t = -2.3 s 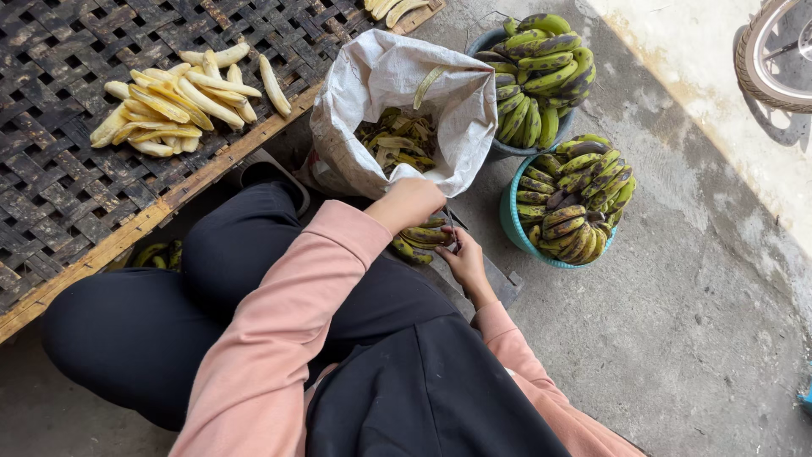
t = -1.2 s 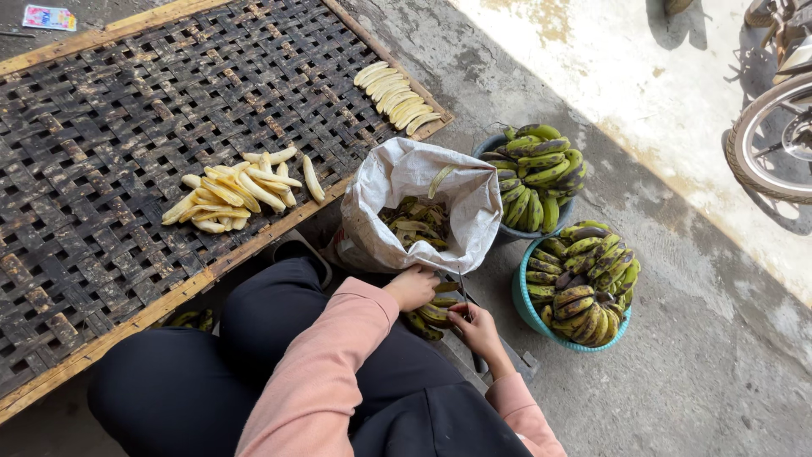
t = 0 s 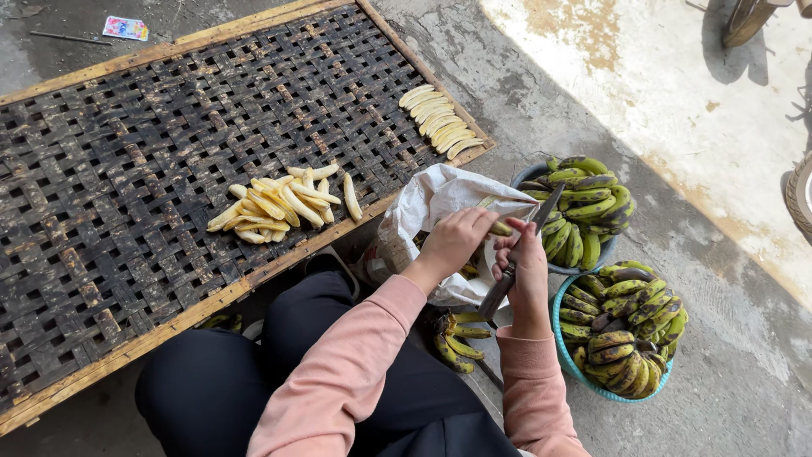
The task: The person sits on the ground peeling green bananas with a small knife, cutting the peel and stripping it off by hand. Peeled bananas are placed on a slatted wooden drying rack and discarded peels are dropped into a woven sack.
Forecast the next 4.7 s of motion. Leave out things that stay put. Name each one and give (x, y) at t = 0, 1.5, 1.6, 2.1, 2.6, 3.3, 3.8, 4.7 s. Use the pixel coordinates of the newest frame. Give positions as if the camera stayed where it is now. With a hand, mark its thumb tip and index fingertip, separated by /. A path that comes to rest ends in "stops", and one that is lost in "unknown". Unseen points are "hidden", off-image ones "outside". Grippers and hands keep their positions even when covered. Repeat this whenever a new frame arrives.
small knife: (520, 254) (489, 220) (478, 213) (437, 169) (478, 232) (506, 179) (494, 187) (494, 182)
single banana: (500, 226) (437, 158) (441, 157) (433, 162) (399, 152) (452, 198) (452, 190) (466, 181)
left hand: (485, 232)/(494, 214) (438, 166)/(433, 150) (441, 167)/(436, 152) (435, 165)/(428, 153) (397, 151)/(380, 126) (452, 190)/(464, 183) (452, 180)/(456, 170) (457, 179)/(455, 179)
right hand: (534, 225)/(509, 219) (498, 207)/(500, 179) (483, 203)/(485, 163) (443, 199)/(445, 156) (483, 195)/(457, 223) (496, 169)/(495, 172) (467, 188)/(470, 177) (460, 185)/(469, 171)

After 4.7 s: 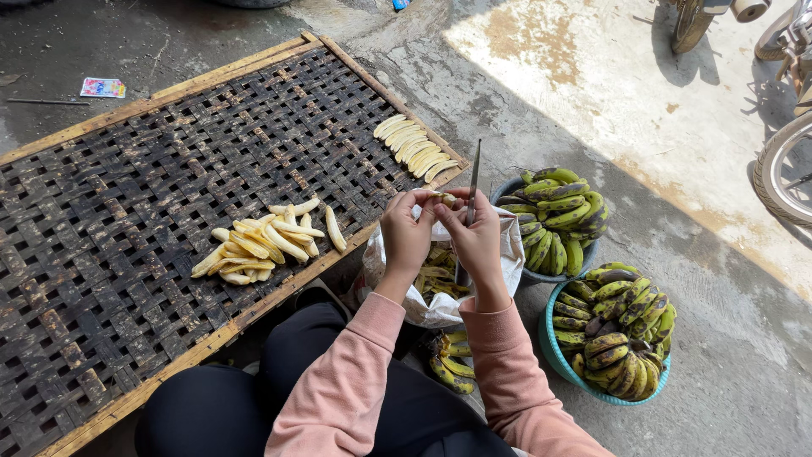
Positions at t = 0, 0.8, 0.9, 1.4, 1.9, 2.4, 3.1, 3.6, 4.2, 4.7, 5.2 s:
small knife: (472, 201) (509, 229) (514, 227) (503, 229) (456, 246) (392, 247) (403, 222) (406, 210) (529, 343) (493, 366) (465, 362)
small bunch of green bananas: (450, 359) (450, 359) (450, 359) (450, 359) (450, 359) (450, 359) (450, 359) (450, 359) (450, 359) (455, 355) (464, 342)
single banana: (445, 202) (458, 225) (469, 229) (452, 218) (401, 220) (392, 221) (403, 228) (380, 226) hidden hidden hidden
left hand: (436, 201)/(434, 201) (386, 214)/(388, 208) (407, 233)/(398, 230) (455, 216)/(458, 204) (388, 189)/(397, 193) (376, 199)/(390, 195) (389, 203)/(398, 200) (382, 202)/(379, 199) (447, 237)/(444, 233) (441, 356)/(435, 341) (458, 326)/(455, 338)
right hand: (439, 206)/(447, 192) (484, 219)/(482, 214) (490, 217)/(489, 213) (481, 220)/(477, 217) (447, 261)/(455, 226) (415, 267)/(401, 233) (411, 247)/(405, 216) (410, 225)/(411, 178) (504, 346)/(516, 327) (468, 346)/(478, 327) (459, 378)/(477, 350)

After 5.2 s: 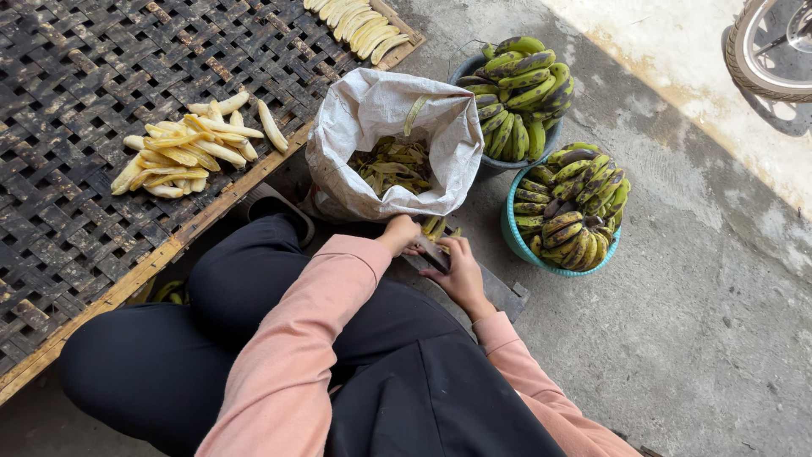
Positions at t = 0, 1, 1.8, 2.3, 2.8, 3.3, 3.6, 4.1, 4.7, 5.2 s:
small knife: (431, 254) (484, 231) (416, 93) (398, 104) (389, 85) (425, 110) (427, 151) (408, 121) (451, 100) (417, 97)
small bunch of green bananas: (430, 236) (428, 234) (411, 229) stops
single banana: (439, 253) (475, 212) (354, 96) (378, 97) (398, 92) (400, 100) (330, 64) (368, 96) (386, 109) (390, 111)
left hand: (424, 223)/(423, 234) (454, 220)/(430, 229) (347, 89)/(362, 84) (388, 98)/(371, 72) (390, 102)/(379, 78) (389, 100)/(397, 80) (330, 68)/(313, 40) (370, 94)/(366, 88) (387, 118)/(386, 89) (388, 111)/(392, 96)
right hand: (426, 269)/(441, 242) (489, 200)/(486, 190) (417, 109)/(434, 101) (412, 122)/(422, 76) (396, 105)/(408, 68) (445, 74)/(416, 94) (433, 116)/(414, 135) (387, 119)/(395, 101) (435, 98)/(435, 75) (410, 101)/(415, 98)

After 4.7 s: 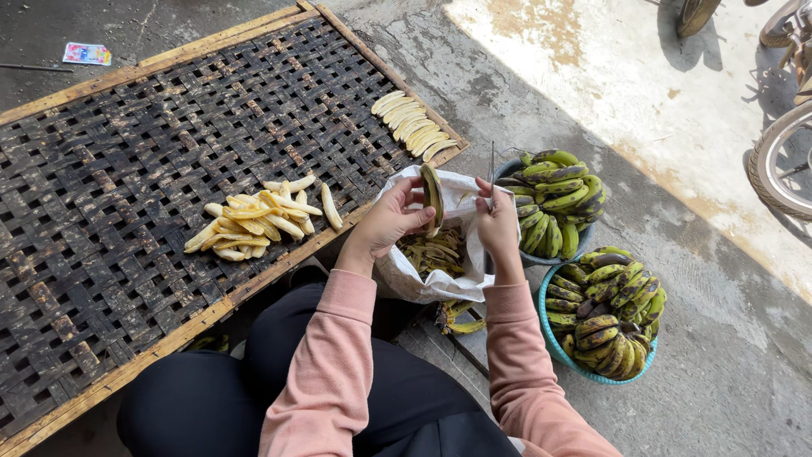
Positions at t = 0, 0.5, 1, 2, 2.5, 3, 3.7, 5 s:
small knife: (491, 197) (463, 194) (488, 200) (479, 190) (469, 234) (454, 201) (467, 189) (469, 197)
single banana: (431, 199) (434, 201) (436, 197) (450, 191) (387, 182) (419, 193) (433, 197) (385, 198)
left hand: (433, 208)/(434, 183) (434, 202)/(438, 189) (434, 198)/(440, 177) (437, 205)/(450, 173) (379, 173)/(388, 159) (417, 189)/(424, 181) (442, 204)/(430, 183) (366, 173)/(374, 165)
right hand: (476, 194)/(478, 175) (457, 197)/(461, 194) (464, 190)/(470, 175) (466, 179)/(456, 182) (464, 205)/(469, 190) (437, 199)/(439, 198) (437, 186)/(437, 179) (441, 212)/(456, 205)

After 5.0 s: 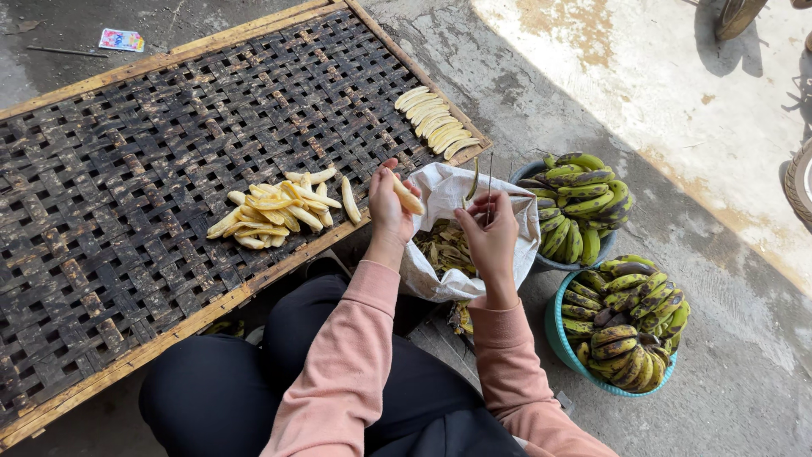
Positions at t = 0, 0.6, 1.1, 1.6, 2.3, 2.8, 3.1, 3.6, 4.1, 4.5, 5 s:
small knife: (490, 197) (411, 225) (399, 222) (412, 214) (440, 179) (529, 327) (502, 349) (490, 329) (553, 351) (515, 252) (481, 194)
single banana: (405, 194) (397, 205) (394, 203) (402, 210) (351, 208) (201, 162) stops
single banana: hidden hidden hidden hidden hidden (478, 325) (478, 325) (474, 336) (516, 336) (501, 236) (465, 192)
left hand: (386, 168)/(394, 161) (374, 174)/(384, 173) (370, 171)/(382, 169) (387, 179)/(396, 177) (341, 174)/(348, 174) (445, 204)/(440, 200) (463, 317)/(449, 297) (456, 306)/(455, 297) (452, 320)/(449, 318) (484, 237)/(489, 217) (455, 200)/(468, 182)
right hand: (459, 211)/(475, 204) (428, 240)/(416, 207) (415, 244)/(406, 205) (414, 229)/(411, 194) (431, 188)/(455, 141) (503, 338)/(517, 321) (476, 332)/(493, 307) (475, 347)/(484, 334) (522, 343)/(527, 341) (492, 234)/(494, 234) (481, 207)/(485, 171)

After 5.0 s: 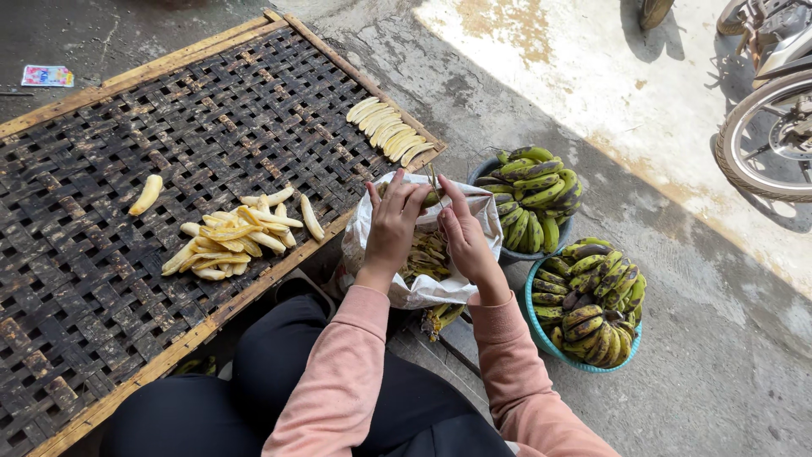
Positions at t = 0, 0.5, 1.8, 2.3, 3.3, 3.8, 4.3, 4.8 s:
small knife: (440, 197) (453, 214) (436, 195) (455, 217) (454, 208) (434, 214) (435, 254) (367, 239)
single banana: (425, 197) (429, 202) (399, 193) (376, 197) (408, 196) (394, 216) (373, 213) (349, 209)
left hand: (417, 206)/(427, 186) (419, 210)/(431, 192) (399, 194)/(401, 192) (369, 187)/(375, 185) (414, 202)/(411, 186) (385, 197)/(403, 197) (353, 184)/(374, 186) (320, 188)/(340, 179)
right hand: (442, 210)/(442, 175) (463, 188)/(434, 199) (415, 188)/(411, 189) (428, 215)/(443, 194) (434, 203)/(433, 194) (409, 219)/(406, 214) (435, 229)/(434, 201) (385, 260)/(375, 229)

